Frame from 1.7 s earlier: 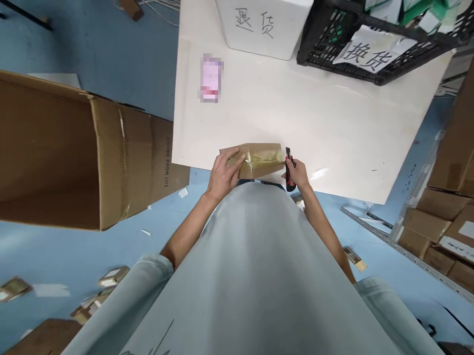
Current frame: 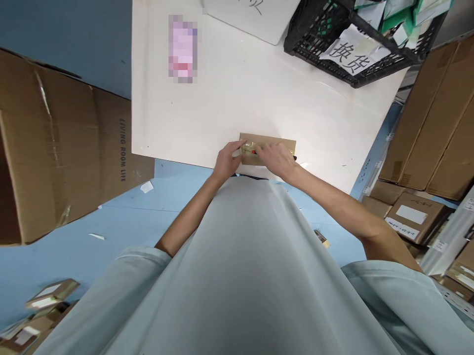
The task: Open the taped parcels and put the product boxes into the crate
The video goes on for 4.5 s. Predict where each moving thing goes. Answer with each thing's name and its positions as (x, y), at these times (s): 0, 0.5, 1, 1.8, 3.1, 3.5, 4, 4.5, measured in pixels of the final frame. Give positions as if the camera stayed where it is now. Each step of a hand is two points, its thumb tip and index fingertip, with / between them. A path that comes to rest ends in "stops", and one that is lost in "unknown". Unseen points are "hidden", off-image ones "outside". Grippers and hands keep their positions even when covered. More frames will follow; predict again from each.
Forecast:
small taped cardboard parcel: (267, 150) (268, 151) (268, 151) (247, 150) (256, 154) (258, 152) (258, 155) (260, 156)
red and black utility knife: (271, 154) (314, 160) (301, 159) hidden (260, 171) (252, 168) (248, 184) (287, 179)
left hand: (244, 153)/(246, 140) (249, 152)/(246, 140) (250, 150)/(244, 139) (221, 148)/(218, 138) (255, 147)/(253, 143) (256, 146)/(253, 142) (254, 145)/(252, 143) (257, 145)/(259, 142)
right hand: (269, 153)/(262, 155) (308, 159)/(300, 160) (298, 158)/(292, 156) unknown

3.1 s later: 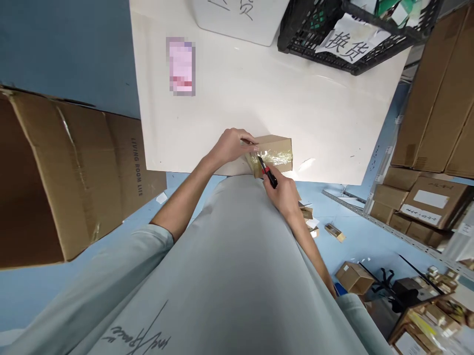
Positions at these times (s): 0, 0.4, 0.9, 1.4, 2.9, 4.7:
small taped cardboard parcel: (263, 156) (265, 154) (265, 157) (267, 158) (260, 152) (275, 142)
red and black utility knife: (268, 173) (260, 171) (258, 186) (296, 177) (307, 169) (303, 139)
left hand: (261, 149)/(258, 146) (262, 148)/(258, 145) (260, 147)/(258, 146) (263, 147)/(265, 144) (267, 159)/(272, 149) (253, 148)/(247, 140)
right hand: (266, 175)/(262, 166) (257, 172)/(254, 167) (260, 189)/(258, 183) (292, 177)/(288, 171) (305, 169)/(302, 163) (301, 146)/(293, 149)

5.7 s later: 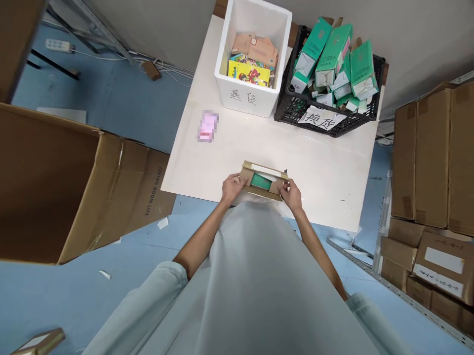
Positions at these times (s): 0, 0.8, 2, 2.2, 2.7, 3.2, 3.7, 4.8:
green and pink product box: (261, 181) (261, 181) (265, 180) (266, 180) (267, 180) (270, 177) (267, 159) (272, 151)
left hand: (245, 179)/(238, 187) (256, 187)/(258, 188) (246, 180)/(252, 179) (250, 177)/(254, 177) (252, 175)/(258, 172) (257, 179)/(273, 163) (266, 150)/(274, 111) (272, 130)/(275, 115)
right hand: (280, 186)/(282, 182) (274, 182)/(283, 165) (273, 194)/(274, 187) (273, 194)/(273, 185) (273, 193)/(274, 181) (273, 186)/(276, 173) (261, 178)/(284, 154) (277, 176)/(274, 170)

